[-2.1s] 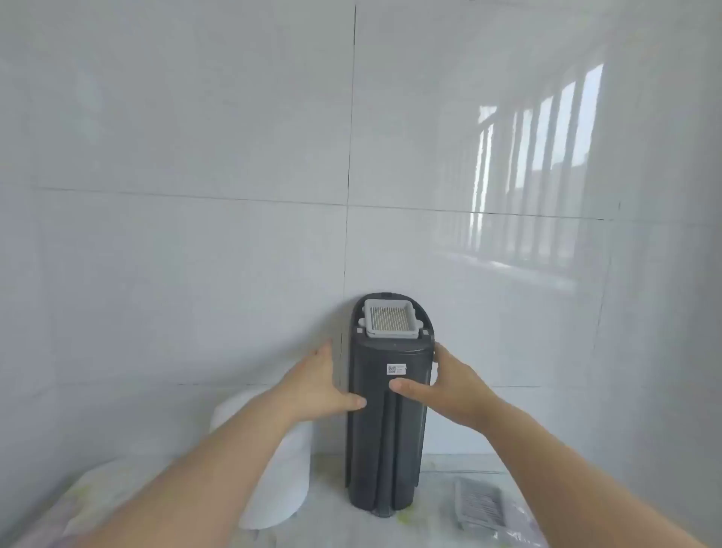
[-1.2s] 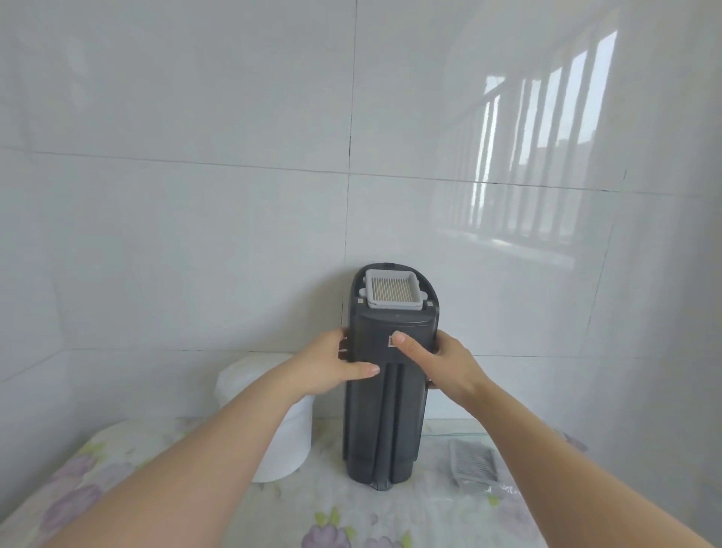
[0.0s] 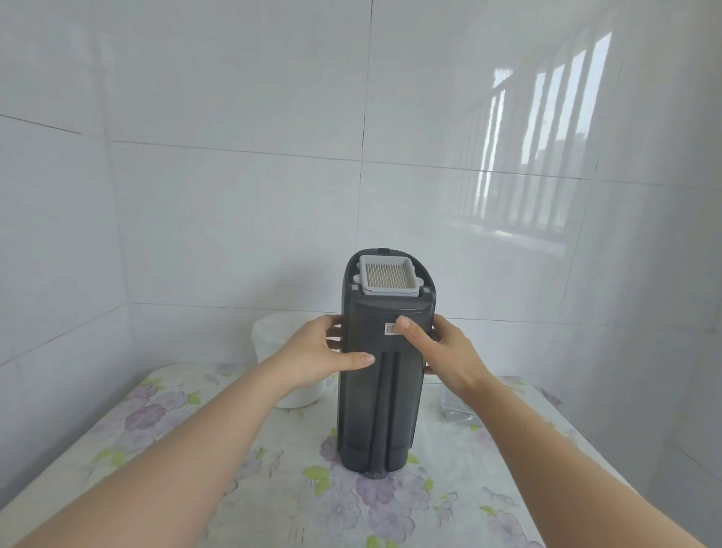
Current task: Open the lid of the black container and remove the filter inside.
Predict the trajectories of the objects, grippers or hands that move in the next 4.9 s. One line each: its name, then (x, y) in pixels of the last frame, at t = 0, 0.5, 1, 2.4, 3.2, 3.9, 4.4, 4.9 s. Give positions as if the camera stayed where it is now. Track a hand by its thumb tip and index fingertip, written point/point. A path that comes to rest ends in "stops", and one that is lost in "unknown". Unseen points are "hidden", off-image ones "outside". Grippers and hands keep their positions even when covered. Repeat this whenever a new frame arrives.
left hand: (375, 359)/(359, 324) (348, 258)/(375, 287) (373, 268)/(367, 292) (359, 279)/(349, 300) (359, 287)/(358, 297) stops
right hand: (401, 314)/(400, 317) (415, 282)/(410, 286) (431, 274)/(437, 299) (424, 288)/(417, 303) (384, 277)/(381, 255) (389, 279)/(380, 259) stops

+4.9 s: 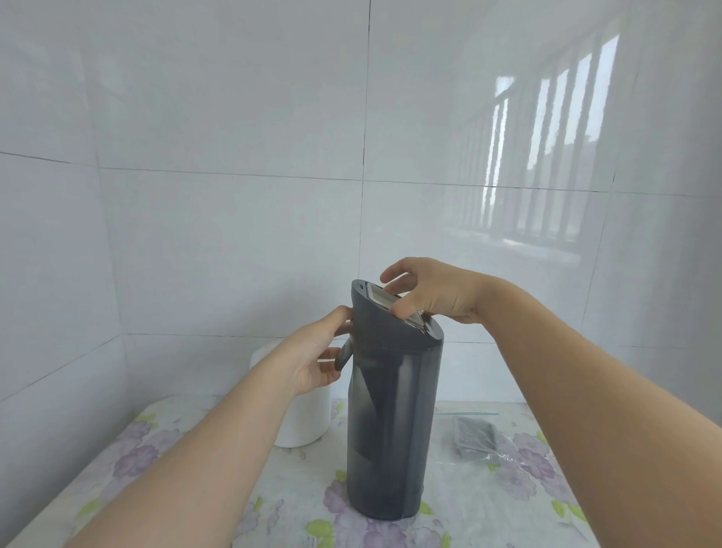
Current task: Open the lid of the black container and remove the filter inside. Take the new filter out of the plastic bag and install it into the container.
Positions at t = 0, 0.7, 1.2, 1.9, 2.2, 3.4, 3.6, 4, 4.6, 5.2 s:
tall black container: (391, 404) (391, 404) (391, 406) (391, 406) (391, 405) (390, 400) (391, 400) (391, 403) (383, 397) (374, 385)
gray pleated filter: (389, 302) (390, 298) (391, 299) (398, 271) (459, 299) (476, 496) (476, 491) stops
left hand: (361, 317)/(362, 330) (360, 319)/(361, 331) (361, 315)/(363, 334) (356, 310)/(365, 331) (355, 311)/(367, 330) (356, 308)/(368, 330) (355, 307)/(369, 329) (367, 313)/(371, 325) (385, 369)/(337, 319) (385, 380)/(354, 325)
right hand: (395, 315)/(381, 287) (392, 317)/(382, 285) (384, 312)/(381, 278) (382, 263)/(398, 236) (440, 286)/(465, 276) (442, 465)/(471, 452) (434, 462)/(472, 448) (443, 349)/(433, 361) (438, 312)/(407, 339) (433, 311)/(410, 349)

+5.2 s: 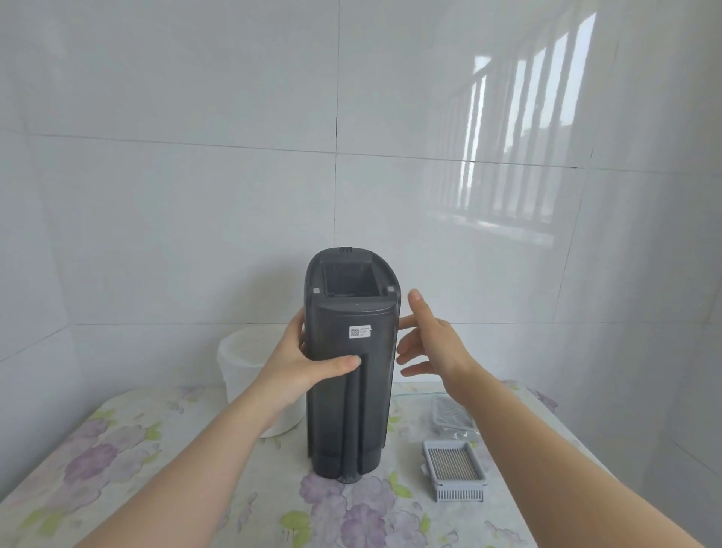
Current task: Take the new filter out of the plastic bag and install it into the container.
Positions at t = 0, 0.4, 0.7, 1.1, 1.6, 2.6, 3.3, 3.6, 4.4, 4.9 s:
gray pleated filter: (451, 415) (451, 415) (451, 415) (441, 408) (442, 375) (411, 430) (362, 489) (361, 507) (361, 517) (356, 519)
clear plastic zip bag: (451, 416) (451, 416) (451, 416) (435, 403) (439, 374) (401, 463) (353, 513) (353, 532) stops
left hand: (361, 365)/(329, 308) (359, 368)/(326, 317) (357, 369)/(325, 318) (356, 368)/(324, 318) (359, 367)/(324, 316) (389, 392)/(393, 403) (359, 416)/(365, 427) (366, 428)/(365, 436) (371, 434)/(371, 438) (368, 417)/(370, 431)
right hand: (412, 291)/(388, 332) (443, 374)/(451, 373) (457, 405)/(475, 401) (460, 405)/(473, 380) (464, 365)/(476, 349) (438, 410)/(404, 374) (407, 415)/(402, 415) (380, 410)/(383, 429) (379, 433)/(371, 445) (380, 435)/(372, 446)

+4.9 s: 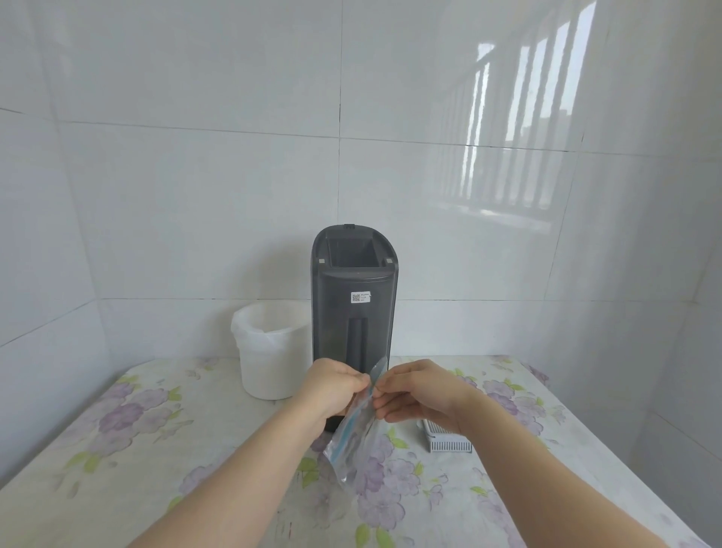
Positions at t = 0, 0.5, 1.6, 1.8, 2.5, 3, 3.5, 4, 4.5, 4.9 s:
gray pleated filter: (358, 446) (358, 445) (345, 444) (346, 439) (350, 443) (346, 443) (339, 404) (341, 359) (353, 303) (368, 279)
clear plastic zip bag: (357, 435) (358, 436) (350, 436) (349, 431) (348, 444) (349, 447) (366, 450) (371, 455) stops
left hand: (369, 375)/(371, 387) (367, 386)/(369, 391) (298, 385)/(304, 385) (299, 388)/(307, 384) (341, 397)/(333, 413) (344, 412)/(340, 412) (329, 378)/(324, 379) (318, 337)/(317, 339) (343, 268)/(341, 274) (365, 244)/(359, 250)
right hand: (379, 389)/(372, 397) (382, 387)/(374, 396) (386, 400)/(392, 414) (382, 393)/(388, 407) (388, 425)/(388, 415) (391, 431)/(384, 433) (420, 431)/(411, 435) (427, 438)/(423, 436) (395, 257)/(391, 275) (373, 245)/(367, 252)

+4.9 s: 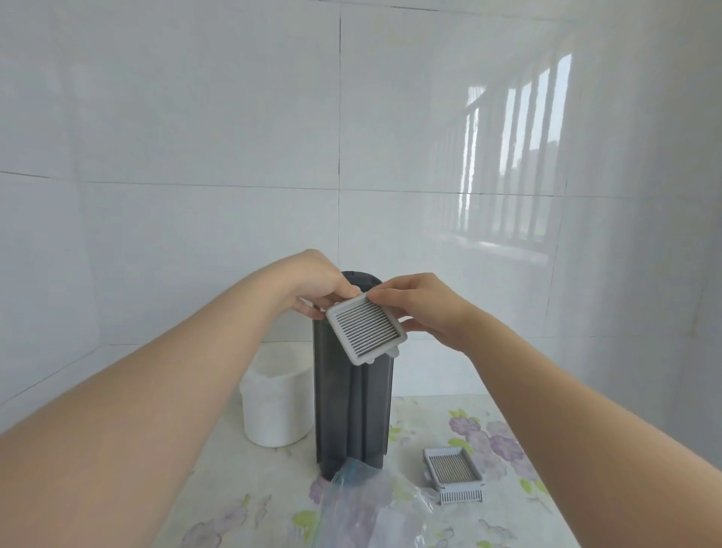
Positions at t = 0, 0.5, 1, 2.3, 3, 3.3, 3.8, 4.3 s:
gray pleated filter: (365, 328) (368, 263) (350, 266) (353, 294) stops
left hand: (362, 295)/(356, 299) (359, 272)/(348, 289) (327, 254)/(324, 258) (337, 281)/(317, 273) (335, 276)/(325, 290) (334, 278)/(328, 286) (350, 300)/(345, 303) (349, 296)/(344, 298)
right hand: (369, 296)/(364, 302) (389, 247)/(388, 258) (376, 262)/(379, 276) (369, 283)/(381, 279) (366, 297)/(360, 295) (366, 298)/(361, 296) (367, 280)/(363, 303) (369, 282)/(366, 305)

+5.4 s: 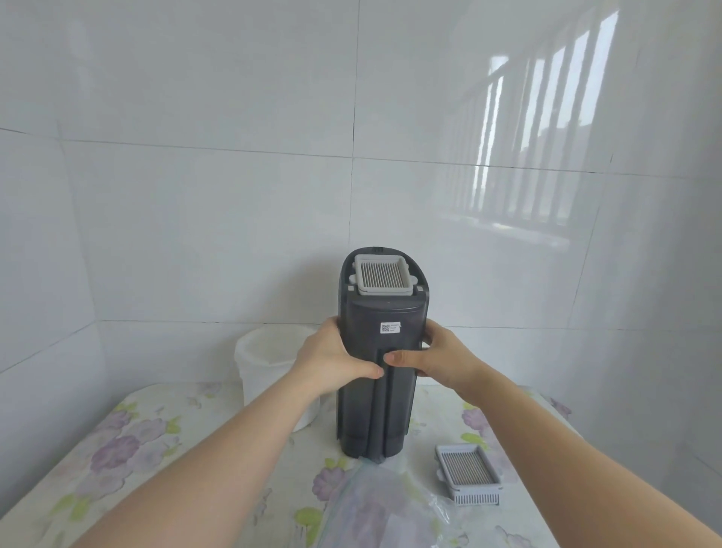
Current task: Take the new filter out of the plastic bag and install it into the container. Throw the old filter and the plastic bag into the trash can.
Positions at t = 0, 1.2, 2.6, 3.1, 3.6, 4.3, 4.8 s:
tall black container: (380, 357) (392, 336) stops
gray pleated filter: (468, 473) (468, 473) (468, 473) (468, 473) (468, 473) (468, 473) (431, 465)
clear plastic zip bag: (381, 508) (381, 508) (373, 487) (360, 396) (323, 356) (291, 345) hidden
left hand: (385, 372)/(358, 325) (385, 343)/(351, 301) (353, 436)/(344, 431) (361, 379)/(365, 385) (317, 348)/(317, 330) (262, 344)/(281, 338) (295, 343)/(283, 372)
right hand: (386, 359)/(393, 327) (400, 321)/(412, 300) (379, 452)/(376, 451) (386, 367)/(365, 366) (377, 398)/(373, 392) (444, 435)/(430, 431) (435, 425)/(436, 431)

